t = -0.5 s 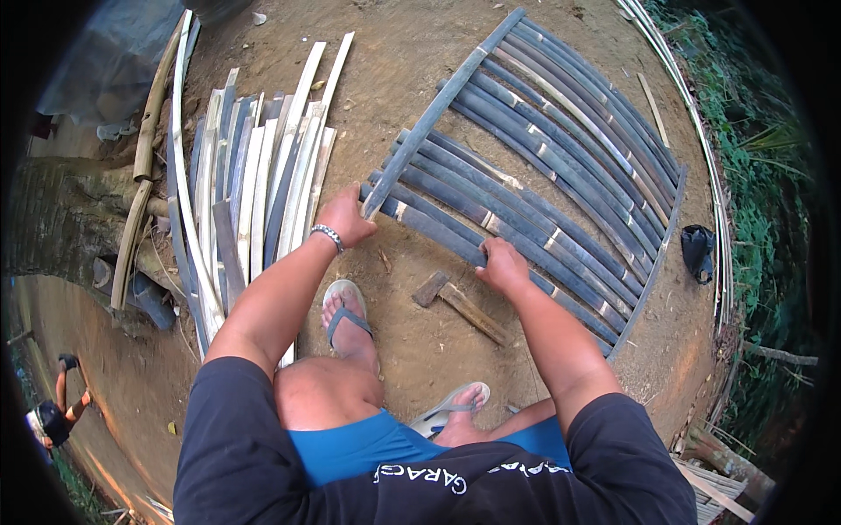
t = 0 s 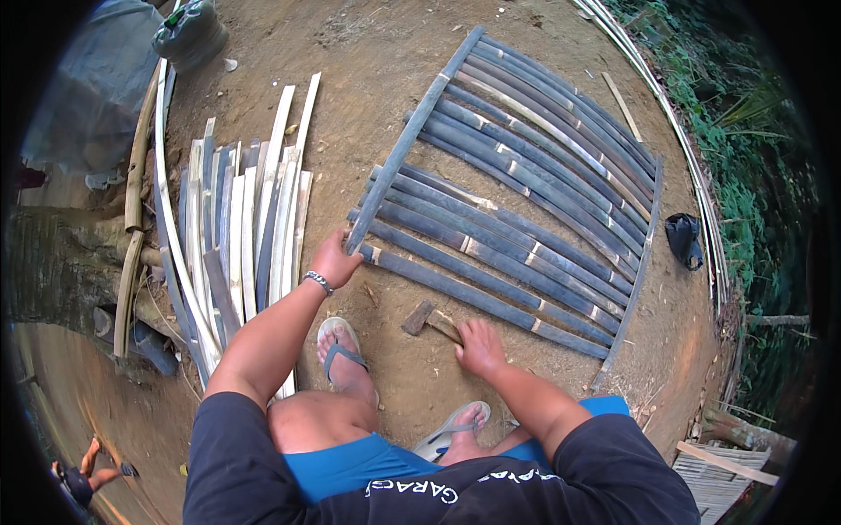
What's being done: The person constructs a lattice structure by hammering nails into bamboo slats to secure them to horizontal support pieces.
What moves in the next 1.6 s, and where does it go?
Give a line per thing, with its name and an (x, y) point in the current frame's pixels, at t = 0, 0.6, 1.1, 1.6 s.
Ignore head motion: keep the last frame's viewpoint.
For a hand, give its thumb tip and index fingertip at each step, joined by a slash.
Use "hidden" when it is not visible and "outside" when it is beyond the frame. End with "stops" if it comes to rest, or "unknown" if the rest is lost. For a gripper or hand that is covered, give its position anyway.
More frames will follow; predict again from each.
right hand: (459, 347)/(460, 325) (467, 356)/(472, 337) stops

